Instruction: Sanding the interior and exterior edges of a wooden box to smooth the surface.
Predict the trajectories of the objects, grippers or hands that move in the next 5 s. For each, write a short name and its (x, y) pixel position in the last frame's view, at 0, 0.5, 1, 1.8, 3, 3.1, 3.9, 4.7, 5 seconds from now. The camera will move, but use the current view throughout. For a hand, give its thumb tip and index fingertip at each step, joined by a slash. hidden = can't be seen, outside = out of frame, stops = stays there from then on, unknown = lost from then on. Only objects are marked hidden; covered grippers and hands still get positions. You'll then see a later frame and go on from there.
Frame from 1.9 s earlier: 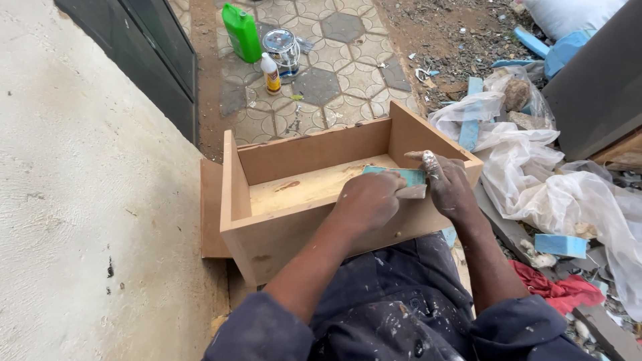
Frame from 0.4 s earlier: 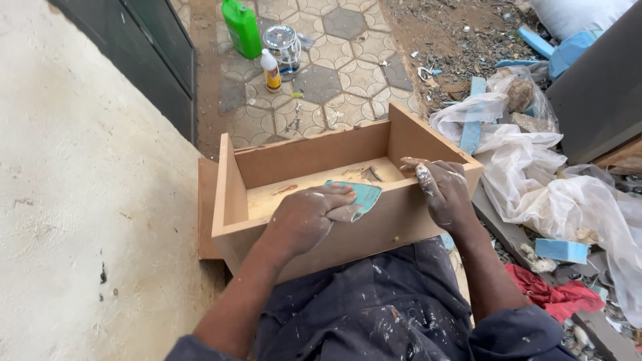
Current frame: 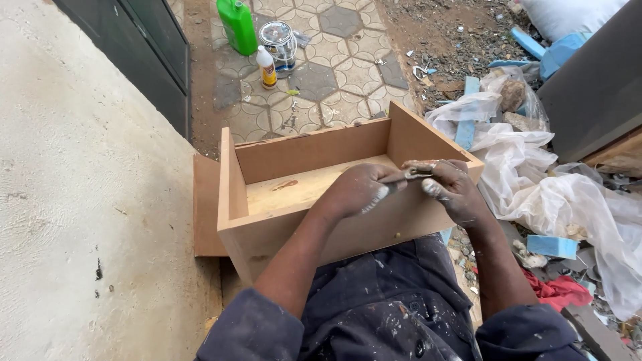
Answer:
open wooden drawer box: (333, 189) (327, 191) (332, 192) (336, 187) (328, 199) (326, 195) (341, 193) (339, 196) (345, 194)
folded teal-backed sandpaper: (406, 175) (446, 160) (427, 168) (402, 201) (451, 180) (413, 192) (470, 172) (387, 185) (373, 198)
left hand: (392, 192)/(406, 182) (397, 189)/(387, 144) (395, 190)/(400, 176) (362, 165)/(362, 186) (358, 161)/(355, 174) (360, 161)/(357, 177) (331, 152)/(347, 161) (318, 140)/(324, 146) (350, 149)/(350, 164)
right hand: (415, 184)/(410, 172) (454, 168)/(468, 162) (417, 176)/(427, 168) (408, 202)/(400, 204) (439, 202)/(436, 193) (399, 211)/(399, 202) (466, 207)/(459, 194) (404, 195)/(387, 186) (395, 219)/(388, 210)

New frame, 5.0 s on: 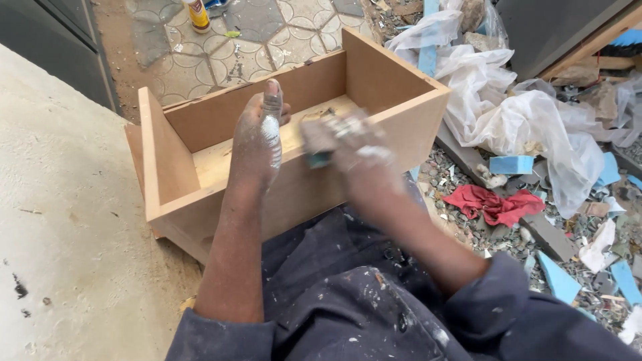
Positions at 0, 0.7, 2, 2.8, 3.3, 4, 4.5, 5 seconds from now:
open wooden drawer box: (285, 142) (286, 150) (273, 145) (247, 161) (243, 158) (275, 145) (273, 142) (281, 147)
folded teal-backed sandpaper: (323, 140) (425, 95) (366, 102) (332, 108) (303, 125) (360, 88) (340, 91) (344, 121)
left hand: (276, 83)/(287, 104) (320, 174)/(311, 143) (231, 169)/(221, 192) (86, 148)/(160, 103) (112, 136)/(183, 108) (292, 168)/(287, 164) (295, 149)/(298, 155) (300, 166)/(299, 162)
right hand: (350, 160)/(342, 152) (425, 127)/(421, 113) (391, 128)/(371, 114) (366, 136)/(323, 114) (334, 155)/(301, 130) (378, 114)/(370, 92) (341, 127)/(347, 93) (360, 140)/(358, 128)

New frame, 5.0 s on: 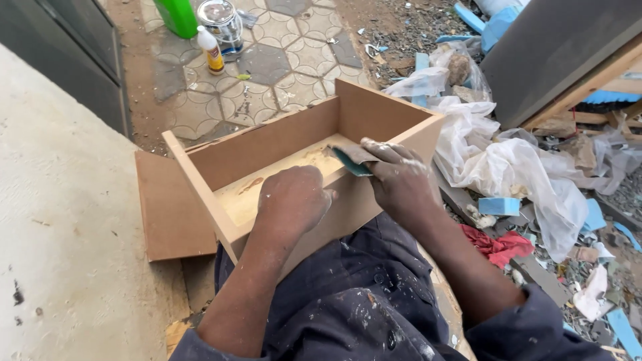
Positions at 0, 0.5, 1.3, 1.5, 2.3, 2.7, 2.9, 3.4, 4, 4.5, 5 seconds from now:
open wooden drawer box: (299, 175) (304, 173) (309, 165) (309, 164) (307, 167) (308, 167) (308, 167) (306, 164) stops
folded teal-backed sandpaper: (354, 158) (389, 170) (385, 189) (384, 187) (379, 192) (379, 189) (378, 189) (377, 197) (378, 194) stops
left hand: (314, 193)/(313, 191) (331, 184)/(330, 193) (344, 173)/(343, 171) (345, 171)/(345, 171) (346, 188)/(352, 166) (346, 189)/(353, 166) (345, 190)/(352, 165) (343, 189)/(350, 165) (345, 188)/(350, 168) (346, 190)/(353, 165) (350, 192)/(356, 169)
right hand: (368, 176)/(366, 166) (382, 179)/(381, 150) (369, 185)/(409, 159) (367, 184)/(413, 164) (362, 180)/(385, 172) (362, 175)/(385, 162) (361, 179)/(381, 171) (359, 181)/(385, 167) (360, 176)/(394, 181) (359, 175)/(397, 179) (363, 175)/(399, 176)

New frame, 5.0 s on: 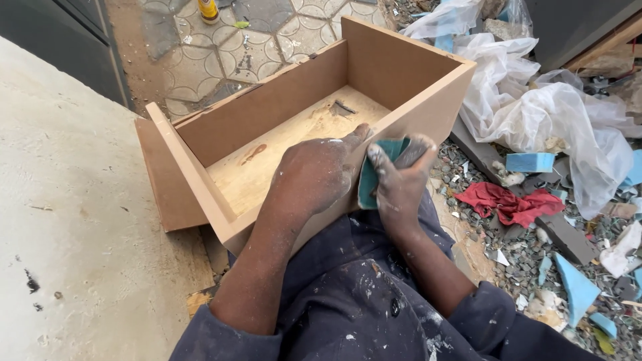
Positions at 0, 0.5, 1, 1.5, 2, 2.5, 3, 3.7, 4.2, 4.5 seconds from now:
open wooden drawer box: (304, 135) (304, 139) (304, 137) (302, 138) (301, 138) (302, 137) (301, 141) (293, 142) (286, 142) (284, 143)
folded teal-backed sandpaper: (388, 164) (392, 155) (387, 174) (389, 155) (382, 172) (401, 129) (394, 135) (398, 105) (377, 118) (370, 122)
left hand: (353, 169)/(360, 140) (351, 169)/(359, 136) (342, 162)/(340, 148) (341, 157)/(340, 158) (342, 156)/(342, 151) (360, 149)/(363, 140) (354, 154)/(359, 147) (319, 126)/(327, 121) (310, 121)/(315, 116) (307, 122)/(311, 114)
right hand: (368, 146)/(411, 145) (364, 134)/(409, 137) (367, 149)/(404, 152) (366, 133)/(402, 142) (363, 146)/(399, 152) (379, 116)/(435, 101) (379, 137)/(427, 115) (402, 122)/(398, 103) (389, 133)/(385, 135) (385, 138)/(374, 138)

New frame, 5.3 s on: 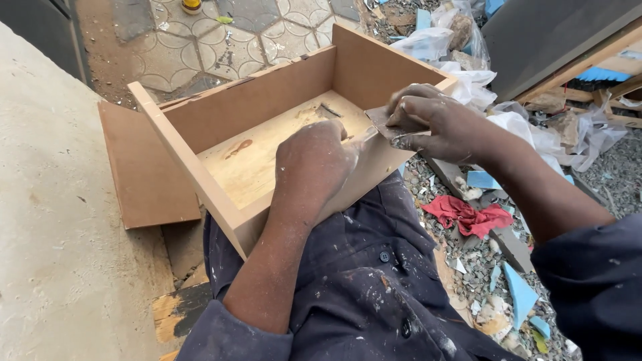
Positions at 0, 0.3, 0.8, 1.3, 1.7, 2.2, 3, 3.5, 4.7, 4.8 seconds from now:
folded teal-backed sandpaper: (386, 122) (383, 111) (388, 109) (388, 109) (376, 124) (381, 128) (369, 155) (372, 156) (351, 166) (371, 136)
left hand: (355, 144)/(344, 141) (353, 149)/(345, 149) (346, 150)/(341, 154) (346, 153)/(343, 158) (344, 151)/(343, 158) (344, 161)/(345, 167) (348, 160)/(341, 164) (352, 166)/(347, 160) (331, 106)/(299, 83) (331, 103)/(299, 87)
right hand: (399, 142)/(401, 126) (396, 125)/(391, 117) (389, 129)/(384, 125) (384, 131)/(383, 131) (376, 139)/(376, 140) (375, 136)/(381, 137) (381, 147)/(370, 148) (385, 143)/(372, 148) (368, 157)/(333, 148) (393, 143)/(357, 132)

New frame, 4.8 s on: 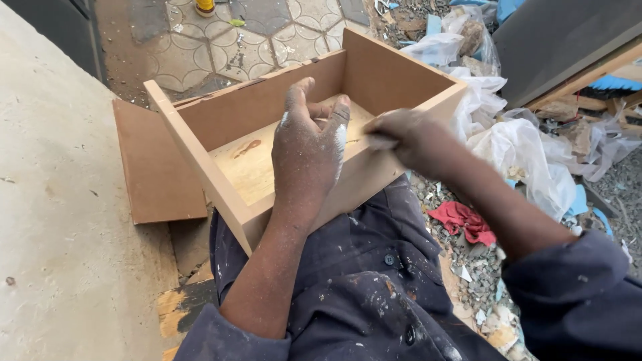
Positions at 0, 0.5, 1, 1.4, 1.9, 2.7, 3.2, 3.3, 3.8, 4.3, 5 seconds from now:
folded teal-backed sandpaper: (379, 138) (411, 127) (392, 137) (402, 147) (391, 152) (399, 137) (399, 189) (411, 174) (389, 165) (373, 165) (399, 126)
left hand: (342, 102)/(310, 86) (343, 108)/(332, 104) (348, 120)/(347, 124) (359, 159)/(352, 154) (357, 162)/(352, 153) (357, 164)/(353, 154) (354, 161)/(351, 154) (355, 163)/(352, 157) (356, 164)/(353, 155) (357, 166)/(354, 153) (360, 171)/(352, 157)
right hand: (401, 146)/(366, 133) (415, 143)/(389, 119) (400, 144)/(384, 136) (397, 142)/(391, 135) (382, 147)/(377, 149) (393, 143)/(392, 144) (386, 182)/(389, 182) (401, 178)/(401, 175) (389, 148)/(378, 145) (379, 155)/(371, 151) (408, 137)/(394, 122)

